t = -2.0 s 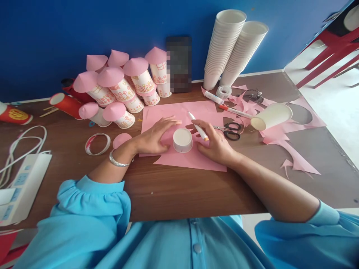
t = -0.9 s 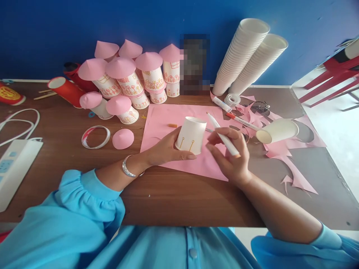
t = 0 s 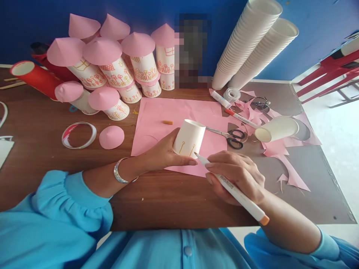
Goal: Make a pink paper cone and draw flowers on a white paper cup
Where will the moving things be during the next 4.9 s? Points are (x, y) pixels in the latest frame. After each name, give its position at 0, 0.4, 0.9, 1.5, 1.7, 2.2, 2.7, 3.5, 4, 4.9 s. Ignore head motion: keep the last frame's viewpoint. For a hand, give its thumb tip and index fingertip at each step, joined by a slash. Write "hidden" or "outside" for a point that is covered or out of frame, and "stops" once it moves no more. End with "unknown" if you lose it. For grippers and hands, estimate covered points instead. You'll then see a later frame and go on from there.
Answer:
white marker with orange end: (231, 188) (232, 187) (230, 182) (227, 180) stops
right hand: (209, 170)/(207, 171) (208, 166)/(206, 168) (207, 163)/(205, 165) stops

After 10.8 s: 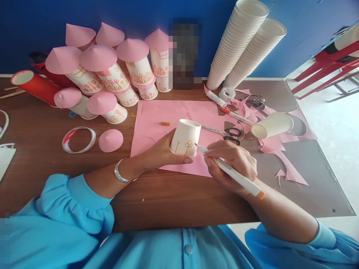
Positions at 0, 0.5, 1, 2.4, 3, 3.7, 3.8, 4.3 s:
white marker with orange end: (229, 170) (233, 166) (220, 166) (222, 174) stops
left hand: (196, 162)/(194, 137) (190, 153)/(197, 133) (194, 162)/(195, 137) stops
right hand: (207, 155)/(208, 157) (210, 158)/(207, 149) (203, 160)/(198, 151) (204, 161)/(201, 163) stops

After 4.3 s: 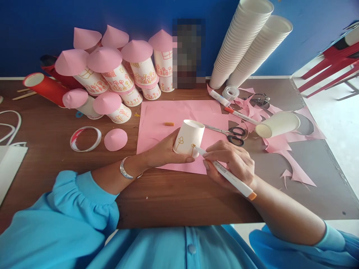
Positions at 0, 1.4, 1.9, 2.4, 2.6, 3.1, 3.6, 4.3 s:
white marker with orange end: (225, 173) (226, 172) (226, 172) (224, 173) (224, 173) (227, 137) (220, 139) (225, 146)
left hand: (198, 160)/(197, 138) (197, 159)/(195, 137) (197, 159)/(194, 138) (198, 159)/(195, 138) (199, 160)/(195, 138) (190, 155)/(194, 130) (196, 162)/(193, 125) (197, 152)/(187, 127)
right hand: (206, 156)/(205, 160) (208, 156)/(205, 161) (208, 156)/(205, 162) (206, 156)/(205, 162) (206, 158)/(205, 161) (194, 163)/(213, 122) (199, 148)/(206, 125) (204, 155)/(213, 131)

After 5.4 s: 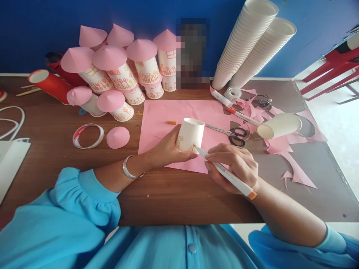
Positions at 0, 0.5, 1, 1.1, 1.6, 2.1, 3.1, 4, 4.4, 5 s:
white marker with orange end: (225, 172) (223, 171) (224, 170) (224, 170) (224, 170) (226, 168) (225, 169) (227, 133) (226, 133) (235, 166)
left hand: (202, 155)/(194, 133) (202, 156)/(195, 134) (202, 157)/(195, 134) (202, 156)/(195, 133) (202, 156)/(195, 134) (201, 155)/(194, 134) (201, 154)/(194, 134) (195, 157)/(196, 131) (200, 161)/(201, 127) (200, 153)/(195, 131)
right hand: (208, 159)/(205, 160) (206, 159)/(203, 160) (207, 156)/(206, 159) (207, 156)/(207, 159) (207, 156)/(207, 159) (209, 154)/(210, 158) (208, 154)/(208, 159) (197, 158)/(214, 122) (199, 150)/(211, 126) (219, 161)/(211, 147)

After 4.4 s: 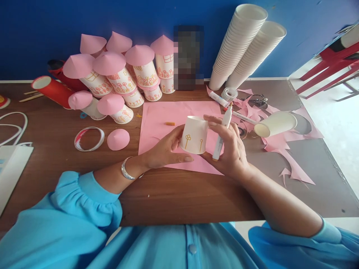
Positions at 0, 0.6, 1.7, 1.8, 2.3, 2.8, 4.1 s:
white paper cup with orange flower drawings: (195, 134) (187, 134) stops
white marker with orange end: (223, 132) (231, 163) (220, 169) (220, 169) (219, 169) (221, 167) (221, 168)
left hand: (198, 160)/(198, 127) (198, 152)/(194, 131) (200, 155)/(191, 135) stops
right hand: (197, 149)/(207, 126) (216, 159)/(208, 145) (205, 158)/(204, 161) (205, 158)/(203, 161) (204, 159)/(202, 161) (206, 156)/(204, 160) (206, 156)/(204, 159)

